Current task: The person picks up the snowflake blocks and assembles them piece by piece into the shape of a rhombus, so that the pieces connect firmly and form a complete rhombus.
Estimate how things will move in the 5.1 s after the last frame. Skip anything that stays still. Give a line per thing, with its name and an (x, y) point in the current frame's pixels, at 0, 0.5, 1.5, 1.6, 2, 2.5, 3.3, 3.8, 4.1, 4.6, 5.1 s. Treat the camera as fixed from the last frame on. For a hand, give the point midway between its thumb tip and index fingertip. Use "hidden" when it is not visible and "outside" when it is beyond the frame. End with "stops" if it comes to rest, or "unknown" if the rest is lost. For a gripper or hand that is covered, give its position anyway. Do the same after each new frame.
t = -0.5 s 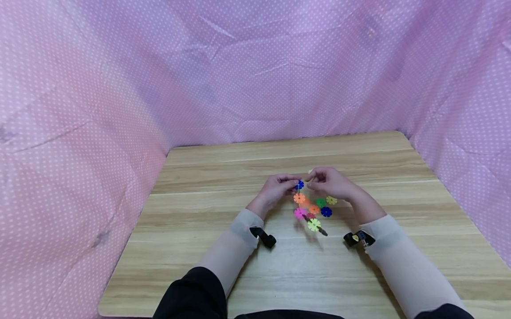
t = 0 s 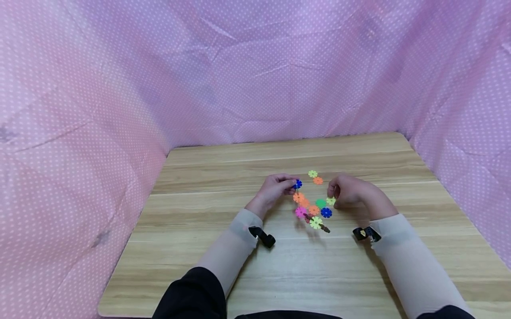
yellow snowflake block: (331, 201) (324, 191) (312, 183) (310, 183) (307, 183) (303, 183) (300, 184) (301, 183) stops
right hand: (333, 204) (325, 194) (314, 184) (313, 183) (309, 184) (305, 186) (302, 188) (304, 188) (316, 199) (316, 200) (320, 202)

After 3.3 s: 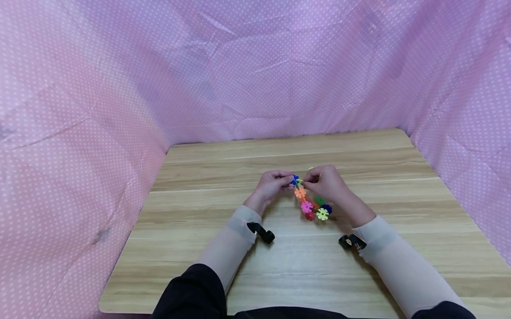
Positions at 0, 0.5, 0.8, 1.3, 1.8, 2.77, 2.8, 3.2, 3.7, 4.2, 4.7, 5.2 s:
blue snowflake block: (295, 180) (295, 180) (295, 179) (295, 179) (293, 176) (293, 177) (293, 177) (294, 177) (294, 177) (295, 179) (294, 182) (290, 192)
green snowflake block: (320, 201) (320, 201) (320, 201) (321, 198) (321, 194) (314, 179) (314, 180) (311, 177) (309, 178) (308, 180) (308, 181) (303, 186)
left hand: (293, 177) (293, 177) (293, 177) (293, 177) (291, 174) (291, 174) (291, 174) (292, 174) (292, 175) (293, 177) (294, 177) (300, 185)
right hand: (302, 185) (304, 185) (316, 196) (316, 197) (320, 199) (316, 180) (316, 180) (313, 179) (311, 179) (310, 180) (310, 179) (307, 183)

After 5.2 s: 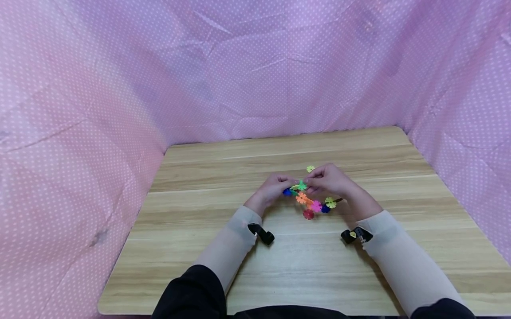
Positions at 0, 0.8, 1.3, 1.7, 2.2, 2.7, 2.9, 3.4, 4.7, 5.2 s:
orange snowflake block: hidden (319, 182) (323, 185) (315, 180) (307, 180) (303, 182) stops
right hand: (305, 182) (320, 181) (321, 188) (316, 181) (308, 181) (305, 183) (304, 183) (310, 190) (316, 184) (313, 175)

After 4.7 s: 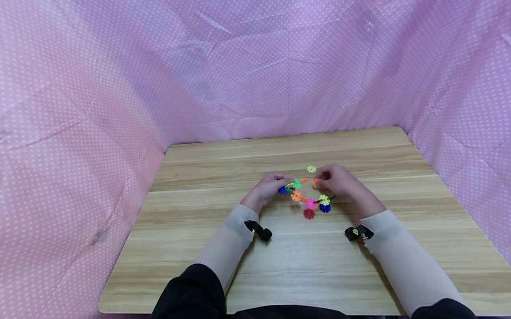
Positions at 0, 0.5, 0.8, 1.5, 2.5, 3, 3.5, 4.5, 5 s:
multicolored snowflake block chain: (297, 197) (297, 196) (297, 196) (295, 196) (290, 203) stops
blue snowflake block: (283, 191) (283, 190) (283, 190) (281, 190) (273, 200) stops
yellow snowflake block: (290, 186) (289, 185) (289, 185) (287, 186) (280, 195) stops
green snowflake block: (297, 184) (296, 183) (296, 183) (295, 184) (286, 191) (288, 192) (287, 191) stops
orange snowflake block: (304, 181) (303, 180) (303, 180) (301, 180) (293, 185) (294, 186) (292, 185) stops
orange snowflake block: (317, 183) (312, 176) (311, 176) (307, 177) (299, 181) (300, 182) (298, 180) stops
yellow snowflake block: (311, 168) (311, 168) (311, 168) (311, 168) (313, 175) (324, 183) (313, 178) (303, 179) (304, 183)
right hand: (316, 183) (314, 175) (312, 175) (309, 176) (316, 175) (323, 186) (315, 178) (303, 180) (305, 186)

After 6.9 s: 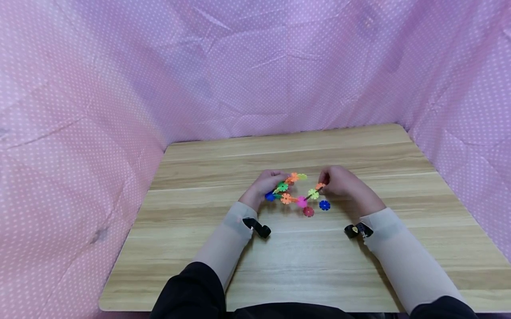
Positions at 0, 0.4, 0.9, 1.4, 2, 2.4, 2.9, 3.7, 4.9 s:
orange snowflake block: (320, 186) (316, 176) (310, 173) (309, 173) (307, 174) (306, 173) stops
blue snowflake block: (324, 205) (324, 205) (324, 205) (324, 205) (324, 205) (324, 205) (321, 201) (317, 171) (312, 170)
right hand: (321, 189) (318, 174) (312, 172) (311, 172) (309, 173) (316, 170) (322, 200) (320, 172) (313, 171)

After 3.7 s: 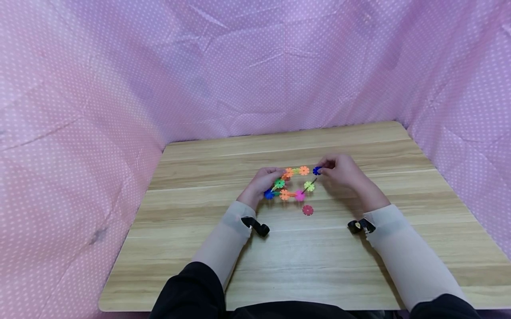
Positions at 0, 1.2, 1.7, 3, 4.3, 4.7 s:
multicolored snowflake block chain: (287, 192) (287, 192) (287, 193) (287, 193) (283, 203) (284, 203)
blue snowflake block: (269, 194) (269, 194) (268, 194) (268, 195) (270, 215) (272, 216)
yellow snowflake block: (274, 188) (273, 188) (273, 189) (273, 189) (272, 208) (273, 209)
green snowflake block: (279, 183) (279, 183) (279, 185) (279, 184) (273, 200) (275, 200)
orange snowflake block: (284, 176) (284, 176) (285, 178) (283, 178) (275, 192) (277, 193)
orange snowflake block: (289, 173) (288, 173) (289, 174) (288, 173) (277, 186) (279, 185)
yellow snowflake block: (296, 171) (296, 171) (296, 172) (295, 171) (282, 180) (283, 180)
orange snowflake block: (304, 170) (303, 170) (304, 171) (303, 169) (289, 177) (289, 177)
blue snowflake block: (316, 170) (311, 168) (311, 169) (310, 166) (295, 171) (295, 170)
red snowflake block: (307, 210) (307, 210) (307, 210) (307, 210) (309, 198) (314, 189)
right hand: (319, 171) (312, 170) (311, 169) (311, 166) (309, 196) (313, 191)

